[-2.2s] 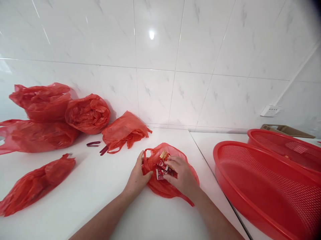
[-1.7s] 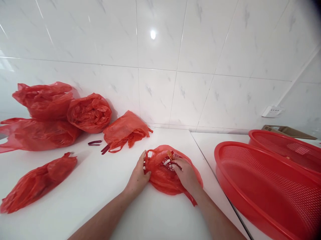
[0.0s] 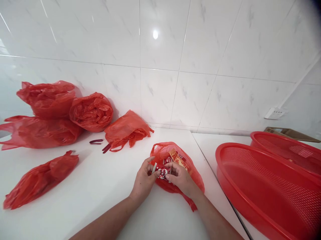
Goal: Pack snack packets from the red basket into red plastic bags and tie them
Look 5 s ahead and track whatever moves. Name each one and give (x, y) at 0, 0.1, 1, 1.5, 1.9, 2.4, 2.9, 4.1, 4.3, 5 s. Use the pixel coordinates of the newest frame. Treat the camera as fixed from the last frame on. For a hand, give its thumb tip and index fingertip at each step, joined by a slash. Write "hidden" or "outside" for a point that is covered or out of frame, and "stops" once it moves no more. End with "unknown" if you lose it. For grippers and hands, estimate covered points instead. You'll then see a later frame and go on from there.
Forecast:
red and white snack packet: (162, 173) (162, 173) (170, 160) (173, 173) stops
gold and orange snack packet: (178, 159) (178, 159) (178, 159) (177, 157) (179, 158) (179, 155) (173, 164) stops
right hand: (167, 175)/(164, 167) (167, 175)/(164, 168) (174, 164)/(174, 162) (184, 160)/(182, 156) (184, 165)/(181, 157) (188, 162)/(184, 155) (186, 167)/(178, 161) (181, 163)/(180, 156) (174, 170)/(175, 157) (180, 163)/(177, 159)

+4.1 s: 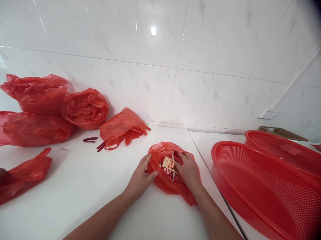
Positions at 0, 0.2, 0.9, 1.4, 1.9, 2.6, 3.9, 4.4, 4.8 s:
red plastic bag: (171, 172) (171, 171) (172, 170) (172, 170) (170, 170) (169, 170) (157, 167) (161, 166) (165, 166)
red and white snack packet: (168, 171) (168, 171) (168, 171) (168, 173) (178, 159) (179, 159) hidden hidden hidden
left hand: (155, 170)/(152, 153) (155, 170)/(153, 153) (155, 171)/(153, 153) (155, 171)/(153, 154) (155, 171)/(153, 154) (150, 167)/(150, 152) (143, 158)/(129, 147) (139, 155)/(134, 147) (147, 161)/(144, 150)
right hand: (177, 162)/(176, 154) (170, 168)/(171, 156) (176, 161)/(173, 157) (165, 182)/(165, 175) (174, 165)/(178, 158) (177, 160)/(176, 156) (181, 166)/(180, 170) (202, 153)/(193, 150) (200, 150)/(190, 150)

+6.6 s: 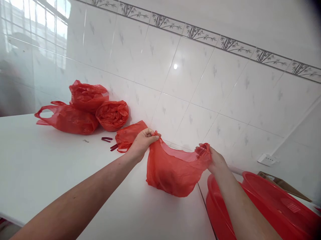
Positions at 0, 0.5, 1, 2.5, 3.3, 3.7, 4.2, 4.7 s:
red plastic bag: (174, 171) (168, 170) (168, 179) (165, 183) (163, 191) (163, 194) (166, 191) (165, 189)
left hand: (160, 137)/(155, 137) (154, 152)/(151, 142) unknown
right hand: (204, 145)/(202, 145) (205, 159)/(202, 157) (176, 160)/(173, 157) (183, 164)/(171, 163) (169, 174)/(161, 165) (171, 172)/(166, 172) (173, 168)/(172, 175) (174, 169)/(167, 169)

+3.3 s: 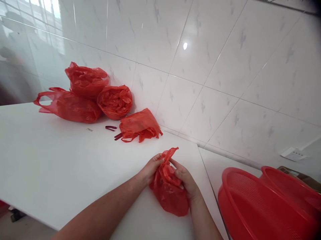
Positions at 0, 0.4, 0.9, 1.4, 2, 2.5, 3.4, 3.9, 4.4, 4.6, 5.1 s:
red plastic bag: (170, 189) (170, 192) (174, 188) (172, 186) (173, 189) (178, 181) (166, 178) (120, 155) (80, 134) stops
left hand: (167, 159)/(167, 158) (172, 167)/(170, 162) (172, 168)/(173, 168) (166, 160)/(166, 165) (171, 168)/(172, 170) (167, 162)/(163, 168) (155, 175)/(158, 173) unknown
right hand: (178, 170)/(168, 158) (179, 166)/(173, 166) (181, 161)/(180, 168) (183, 162)/(174, 162) (178, 167)/(175, 162) (195, 165)/(193, 163) (178, 167)/(174, 168) (179, 170)/(175, 168) (178, 170)/(174, 169) (176, 170)/(172, 170) (171, 167)/(168, 168)

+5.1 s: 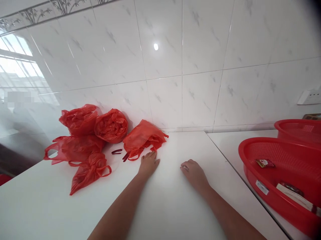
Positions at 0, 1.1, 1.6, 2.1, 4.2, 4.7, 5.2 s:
red plastic bag: hidden (191, 157) (195, 160) (201, 148) hidden (193, 177) (198, 179)
flat pack of red plastic bags: (144, 138) hidden (160, 149) (130, 146) stops
right hand: (184, 167)/(182, 169) (209, 170)/(205, 168) (197, 171)/(192, 171) (216, 162)/(215, 167) unknown

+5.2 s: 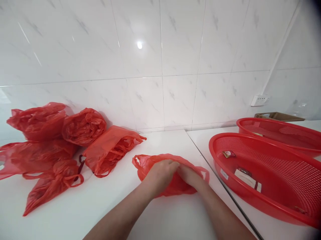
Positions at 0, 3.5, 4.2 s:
red plastic bag: (173, 175) (166, 184) (165, 188)
small red and yellow snack packet: (229, 154) (226, 157) (163, 179)
left hand: (168, 173)/(175, 171) (141, 163)/(142, 166) (141, 164)/(142, 166)

